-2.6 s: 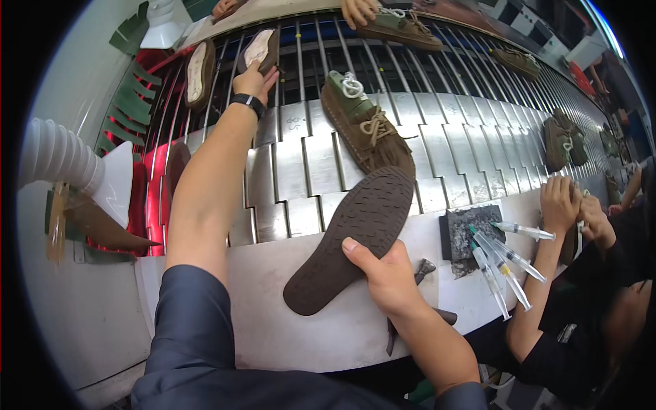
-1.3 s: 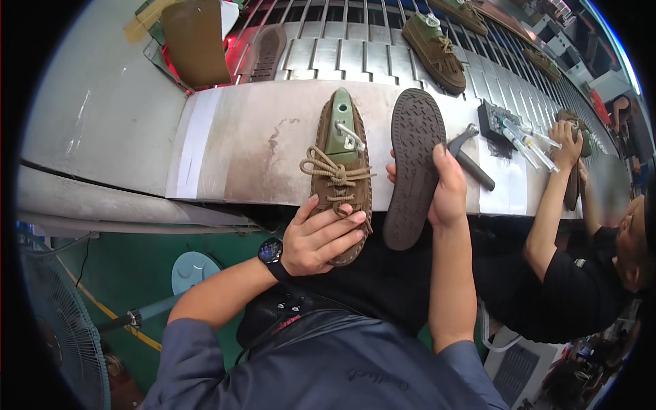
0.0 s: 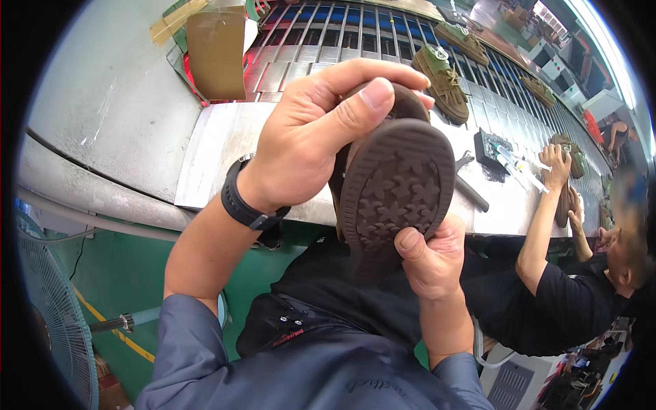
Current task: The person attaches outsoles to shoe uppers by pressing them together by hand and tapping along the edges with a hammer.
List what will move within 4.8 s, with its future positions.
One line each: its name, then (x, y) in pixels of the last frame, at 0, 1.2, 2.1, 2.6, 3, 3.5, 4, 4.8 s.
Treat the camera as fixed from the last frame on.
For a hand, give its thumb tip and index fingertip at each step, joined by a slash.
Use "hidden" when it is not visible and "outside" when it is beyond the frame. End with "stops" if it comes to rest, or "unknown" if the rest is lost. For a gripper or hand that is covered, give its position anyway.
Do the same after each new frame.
dark brown rubber outsole: (395, 195) (401, 219) (431, 168) (432, 161) (433, 161) (375, 226) (334, 225) (299, 193)
brown suede shoe upper on green last: (354, 149) (386, 140) (376, 171) (381, 170) (383, 164) (359, 164) (353, 182) (335, 177)
left hand: (385, 80)/(417, 73) (426, 183)/(435, 125) (431, 62)/(449, 77) (435, 73)/(449, 63) (439, 113)/(449, 61) (343, 186)/(386, 129) (298, 169)/(324, 152) (332, 233)/(297, 144)
right hand: (399, 235)/(388, 201) (403, 243)/(388, 213) (454, 160)/(420, 140) (453, 152)/(429, 133) (451, 158)/(431, 134) (386, 250)/(383, 228) (342, 247)/(353, 240) (322, 230)/(340, 224)

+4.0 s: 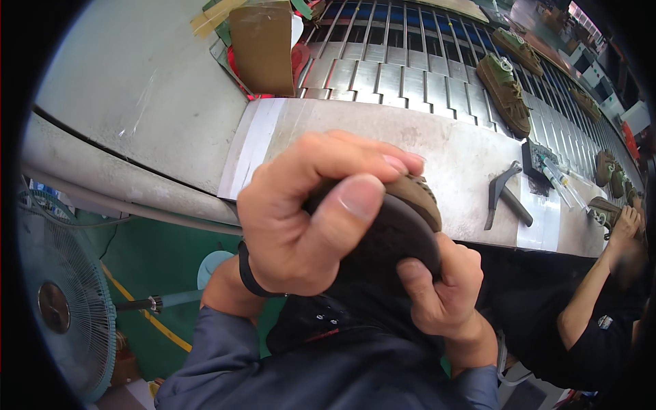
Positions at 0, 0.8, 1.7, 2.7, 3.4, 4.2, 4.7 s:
dark brown rubber outsole: (387, 238) (353, 202) (319, 236) (411, 243) (465, 184) (449, 197) (447, 199)
brown suede shoe upper on green last: (410, 195) (391, 187) (349, 207) (411, 206) (438, 131) (438, 159) (439, 165)
left hand: (360, 185)/(384, 164) (386, 249)/(354, 151) (314, 224)/(300, 182) (408, 205)/(397, 168) (451, 130)/(459, 59) (448, 253)/(468, 118) (449, 260)/(470, 127)
right hand: (390, 258)/(402, 251) (372, 239)/(390, 234) (344, 243)/(360, 245) (472, 254)/(484, 240) (467, 192)/(525, 170) (404, 220)/(455, 194) (404, 224)/(455, 197)

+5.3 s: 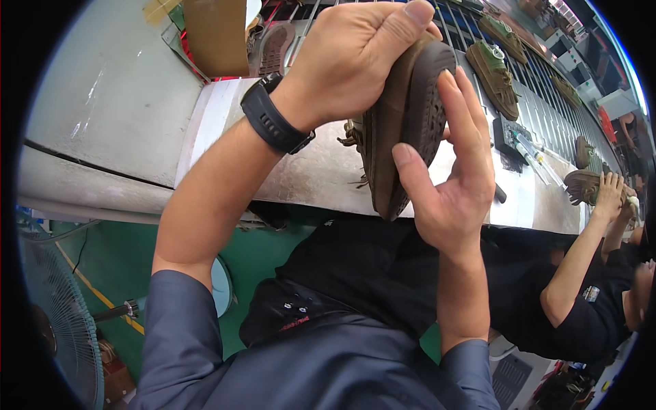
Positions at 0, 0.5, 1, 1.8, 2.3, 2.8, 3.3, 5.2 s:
dark brown rubber outsole: (425, 118) (425, 114) (418, 118) (405, 134) (405, 135) (401, 168) (397, 162) (396, 154)
brown suede shoe upper on green last: (387, 128) (388, 125) (382, 133) (371, 146) (374, 149) (377, 173) (379, 169) (368, 163)
left hand: (426, 9)/(435, 36) (427, 1)/(435, 44) outside/(418, 49) (425, 24)/(402, 47) (419, 22)/(388, 43) (386, 73)/(382, 88) (388, 71)/(375, 92) (403, 60)/(389, 68)
right hand: (407, 148)/(437, 79) (414, 140)/(435, 72) (437, 83)/(441, 50) (399, 90)/(415, 89) (399, 99)/(415, 84) (403, 173)/(409, 136) (385, 204)/(418, 133) (369, 141)/(416, 96)

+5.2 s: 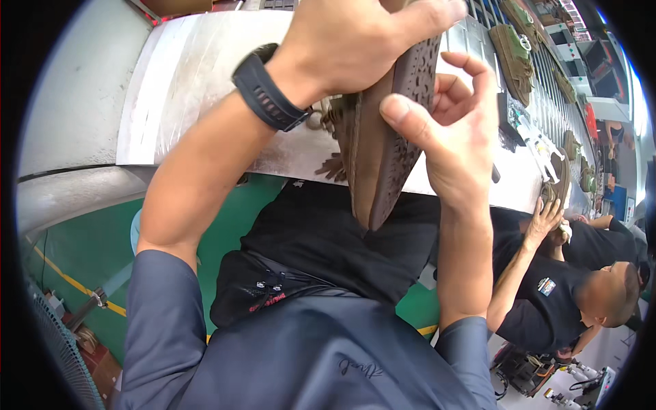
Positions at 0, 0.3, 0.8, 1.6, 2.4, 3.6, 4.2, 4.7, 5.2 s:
dark brown rubber outsole: (408, 128) (456, 60) (386, 124) (288, 173) (320, 148) (367, 131) (362, 138) (352, 150) (346, 159)
brown suede shoe upper on green last: (367, 133) (462, 10) (422, 58) (278, 125) (306, 120) (340, 123) (332, 141) (325, 146) (325, 145)
left hand: (449, 8)/(417, 12) (472, 57)/outside (417, 208)/outside (253, 197)/(225, 148) (295, 171)/(282, 140) (351, 105)/(350, 57) (356, 98)/(356, 53) (355, 94)/(361, 55) (356, 93)/(364, 54)
right hand: (377, 107)/(438, 55) (407, 122)/(487, 63) (382, 152)/(442, 89) (312, 168)/(337, 128) (339, 134)/(348, 85) (416, 32)/(396, 28) (360, 38)/(369, 41) (363, 57)/(386, 31) (392, 51)/(384, 35)

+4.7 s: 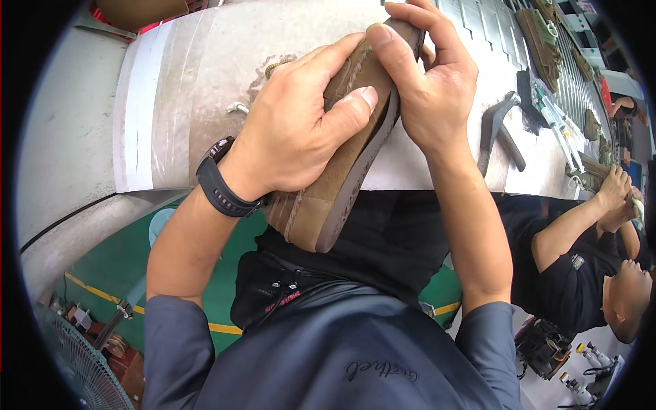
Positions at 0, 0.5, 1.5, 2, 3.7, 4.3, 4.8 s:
dark brown rubber outsole: (369, 152) (364, 161) (375, 148) (439, 152) (417, 143) (423, 127) (435, 92)
brown suede shoe upper on green last: (338, 149) (338, 148) (348, 149) (403, 150) (384, 127) (393, 128) (407, 106)
cobbler's hammer: (500, 128) (500, 128) (500, 128) (495, 131) (494, 170) (524, 91) (531, 50)
left hand: (368, 88)/(369, 40) (369, 87)/(373, 38) (351, 64)/(342, 31) (433, 134)/(405, 42) (405, 125)/(360, 33) (430, 102)/(407, 10) (428, 104)/(410, 10)
right hand: (372, 42)/(396, 9) (406, 33)/(394, 14) (366, 30)/outside (502, 145)/(500, 115) (509, 156)/(487, 127) (506, 52)/(494, 47) (524, 13)/(504, 11)

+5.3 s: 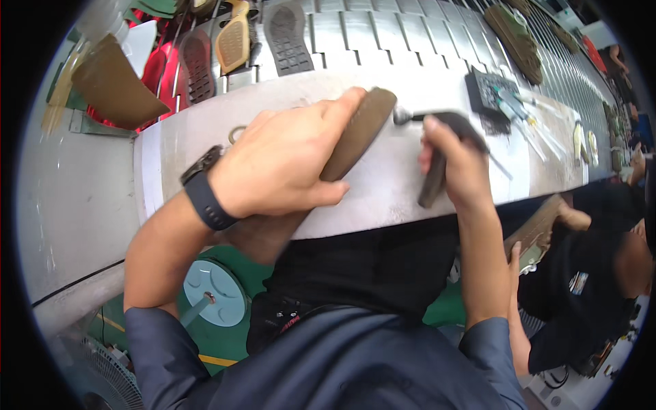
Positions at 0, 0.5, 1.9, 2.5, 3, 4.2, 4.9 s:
dark brown rubber outsole: (346, 169) (373, 236) (411, 305) (315, 203) (334, 218) (339, 218) (345, 226)
brown suede shoe upper on green last: (328, 169) (366, 222) (354, 296) (272, 215) (316, 229) (323, 236) (326, 240)
cobbler's hammer: (446, 133) (493, 271) (463, 361) (432, 313) (426, 287) (437, 248) (487, 270)
left hand: (334, 178)/(359, 91) (348, 241)/(395, 195) (395, 304)/(442, 269) (336, 270)/(373, 245) (306, 248)/(335, 197) (317, 255)/(334, 197) (320, 258)/(337, 203)
right hand: (433, 118)/(427, 126) (498, 287)/(479, 268) outside/(457, 369) (408, 326)/(404, 289) (426, 288)/(410, 259) (434, 246)/(411, 220) (458, 284)/(443, 244)

